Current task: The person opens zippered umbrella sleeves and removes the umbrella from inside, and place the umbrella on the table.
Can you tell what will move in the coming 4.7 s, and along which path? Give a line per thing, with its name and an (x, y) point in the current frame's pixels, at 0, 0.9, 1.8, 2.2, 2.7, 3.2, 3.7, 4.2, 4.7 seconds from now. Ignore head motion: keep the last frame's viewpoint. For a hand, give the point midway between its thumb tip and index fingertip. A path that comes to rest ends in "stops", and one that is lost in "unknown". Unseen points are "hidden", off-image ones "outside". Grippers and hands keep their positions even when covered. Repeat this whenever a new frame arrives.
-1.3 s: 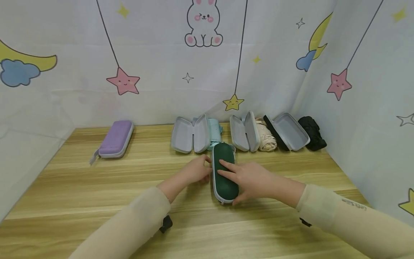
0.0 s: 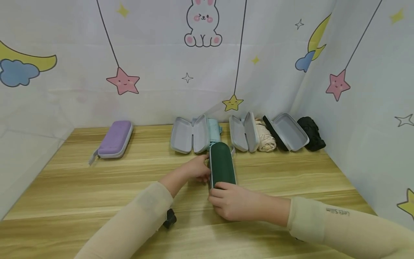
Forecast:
dark green zippered case: (223, 170) (219, 176) (216, 180) (215, 180) (215, 180) (215, 180) (216, 181) (220, 181) (230, 182)
left hand: (207, 163) (204, 166) (198, 171) (197, 171) (197, 172) (197, 172) (199, 171) (202, 168) (203, 167)
right hand: (213, 205) (229, 210) (235, 201) (234, 188) (232, 174) (228, 167) (220, 170) (210, 195) (219, 187)

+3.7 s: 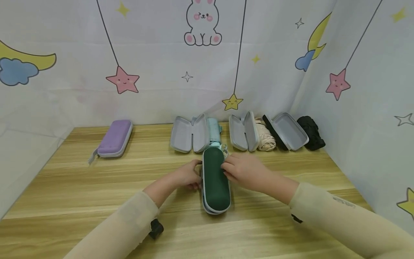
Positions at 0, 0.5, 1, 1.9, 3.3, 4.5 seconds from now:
dark green zippered case: (216, 180) (219, 180) (230, 181) (230, 181) (187, 185) (183, 185)
dark teal folded umbrella: hidden hidden (217, 179) (221, 179) (218, 181) (209, 183)
left hand: (198, 170) (202, 167) (202, 166) (205, 165) (172, 163) (164, 182)
right hand: (220, 169) (210, 194) (219, 186) (217, 192) (216, 190) (206, 197)

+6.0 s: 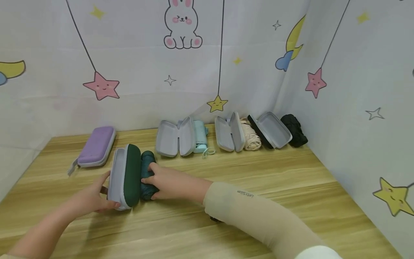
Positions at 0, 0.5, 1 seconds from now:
dark green zippered case: (125, 177) (123, 160) (126, 148)
dark teal folded umbrella: (148, 176) (143, 163) (143, 153)
left hand: (113, 184) (111, 168) (113, 154)
right hand: (145, 188) (140, 174) (139, 164)

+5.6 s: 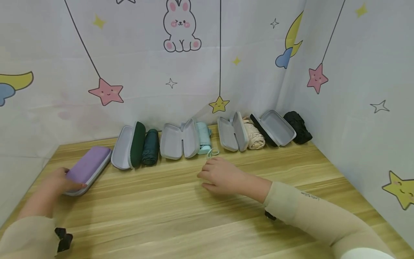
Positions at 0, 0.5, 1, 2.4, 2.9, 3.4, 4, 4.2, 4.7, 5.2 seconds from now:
purple zippered case: hidden hidden (79, 182) (105, 191) (122, 190) (136, 189) (161, 184) (168, 184) (184, 182) (198, 180)
right hand: (197, 180) (194, 177) (193, 176) (185, 173) (186, 178) (186, 176) (183, 179) (185, 178) (192, 177) (202, 177)

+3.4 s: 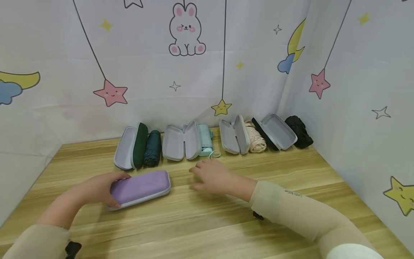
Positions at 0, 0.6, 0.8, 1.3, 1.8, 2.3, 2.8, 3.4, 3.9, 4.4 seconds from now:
purple zippered case: (138, 189) (163, 185) (170, 185) (186, 184) (200, 181) (206, 180) (205, 182) (206, 181) (207, 181) (214, 182)
left hand: (125, 191) (149, 186) (157, 185) (174, 183) (188, 181) (194, 179) (178, 171) (178, 177) (175, 178) (179, 184)
right hand: (188, 177) (185, 180) (187, 180) (194, 178) (203, 179) (209, 177) (208, 178) (208, 178) (209, 179) (212, 182)

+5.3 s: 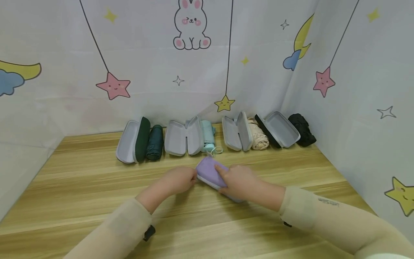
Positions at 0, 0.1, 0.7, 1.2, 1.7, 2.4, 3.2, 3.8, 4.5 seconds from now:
purple zippered case: (221, 179) (221, 179) (217, 179) (216, 179) (215, 180) (209, 179) (206, 176) stops
left hand: (191, 181) (192, 181) (191, 180) (191, 181) (191, 182) (191, 190) (194, 205) (192, 206) (190, 175)
right hand: (214, 177) (213, 176) (211, 180) (219, 189) (218, 189) (208, 190) (200, 187) (199, 192) (199, 205)

